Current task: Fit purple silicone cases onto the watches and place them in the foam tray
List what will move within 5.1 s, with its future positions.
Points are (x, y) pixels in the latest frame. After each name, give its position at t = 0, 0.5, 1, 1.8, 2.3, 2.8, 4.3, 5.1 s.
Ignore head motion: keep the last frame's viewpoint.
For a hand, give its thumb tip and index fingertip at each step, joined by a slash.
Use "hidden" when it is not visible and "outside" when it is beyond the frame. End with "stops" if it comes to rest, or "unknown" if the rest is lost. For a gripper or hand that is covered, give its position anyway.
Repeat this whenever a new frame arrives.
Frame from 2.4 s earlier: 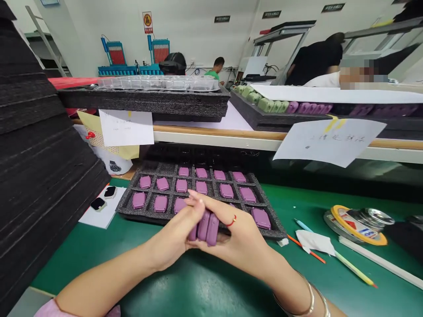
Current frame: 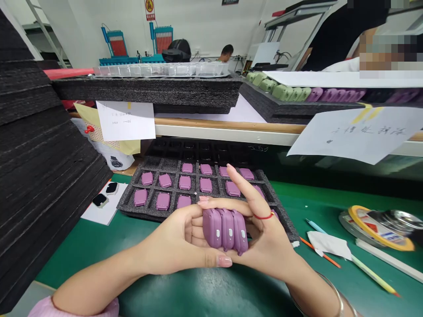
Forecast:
purple smartwatch: (240, 232) (233, 233) (224, 233) (223, 236) (225, 239) (213, 234) (184, 239) (190, 238)
purple smartwatch: (227, 229) (220, 229) (213, 230) (211, 236) (213, 237) (203, 224) (172, 241) (175, 237)
purple smartwatch: (212, 228) (208, 222) (201, 229) (198, 238) (201, 240) (195, 222) (167, 243) (170, 242)
left hand: (238, 269)/(237, 227) (233, 232)/(231, 224) (241, 259)/(226, 240) (232, 254)/(231, 219) (232, 247)/(237, 225) (230, 236)/(224, 206) (178, 216)/(196, 228) (181, 217)/(197, 237)
right hand: (207, 246)/(230, 170) (206, 240)/(225, 171) (201, 244)/(222, 181) (248, 210)/(226, 170) (229, 226)/(198, 186) (201, 232)/(207, 186) (218, 240)/(202, 238) (190, 248)/(183, 223)

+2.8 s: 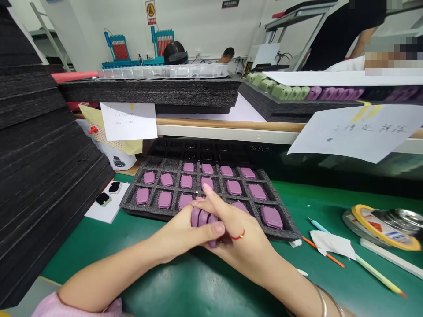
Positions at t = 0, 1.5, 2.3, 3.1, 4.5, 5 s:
purple smartwatch: (213, 229) (187, 235) (192, 234) (216, 190) (231, 191) (231, 191)
purple smartwatch: (204, 219) (171, 237) (175, 234) (185, 238) stops
purple smartwatch: (196, 217) (168, 239) (171, 238) (176, 243) (173, 247) (173, 245)
left hand: (229, 230)/(224, 203) (180, 212)/(197, 224) (182, 213)/(198, 233) (190, 214)/(199, 235) (176, 216)/(203, 232) (176, 218)/(197, 234)
right hand: (202, 228)/(207, 182) (218, 235)/(202, 233) (191, 244)/(184, 219) (217, 194)/(217, 183) (224, 224)/(217, 223) (192, 254)/(181, 241)

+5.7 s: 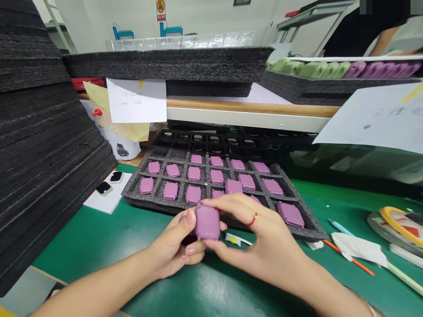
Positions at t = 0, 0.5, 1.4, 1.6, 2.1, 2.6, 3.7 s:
purple smartwatch: (208, 223) (235, 185) (231, 188) (231, 188) (231, 188) (231, 188) hidden
purple smartwatch: (189, 234) (201, 239) (201, 227) (200, 227) (201, 228) (203, 235) (236, 182)
left hand: (199, 210)/(219, 224) (211, 206)/(213, 237) (191, 197)/(221, 215) (189, 197)/(221, 212) (192, 200)/(220, 215) (199, 208)/(217, 232) (251, 292)/(230, 282)
right hand: (212, 224)/(207, 198) (233, 194)/(233, 172) (250, 187)/(249, 197) (265, 188)/(269, 186) (240, 252)/(211, 243) (195, 250)/(194, 214) (232, 189)/(229, 169)

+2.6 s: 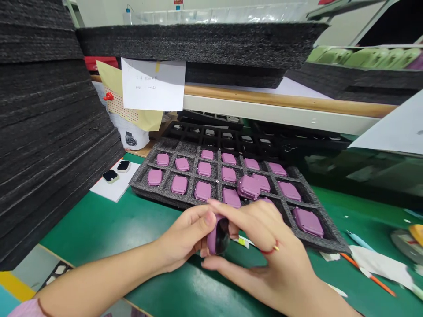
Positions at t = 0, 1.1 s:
purple smartwatch: (219, 235) (253, 181)
left hand: (217, 206)/(232, 233) (263, 299)/(238, 284)
right hand: (208, 250)/(211, 212) (247, 188)/(245, 166)

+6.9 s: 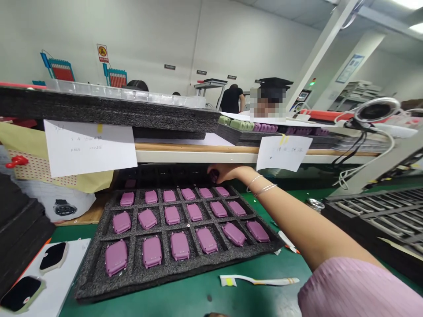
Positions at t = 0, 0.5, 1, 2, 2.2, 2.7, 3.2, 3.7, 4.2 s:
stack of four purple smartwatches: (214, 176) (215, 172) (240, 240) (257, 312) (255, 312) outside outside outside outside
right hand: (209, 179)/(207, 175) (210, 176)/(210, 172) (229, 266)/(220, 217) outside/(243, 256) outside/(240, 253) outside/(227, 266) outside/(231, 258) outside/(229, 259) outside/(246, 259)

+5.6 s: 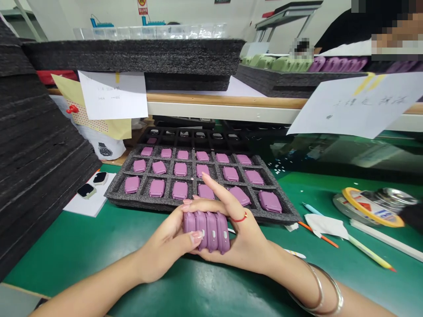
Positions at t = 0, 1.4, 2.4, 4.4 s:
stack of four purple smartwatches: (207, 231) (196, 243) (205, 236) (184, 230)
left hand: (204, 230)/(208, 208) (219, 260)/(209, 224) (226, 280)/(191, 187) (179, 214)/(199, 215)
right hand: (194, 242)/(205, 177) (237, 208)/(213, 173) (185, 257)/(207, 174) (205, 256)/(189, 248)

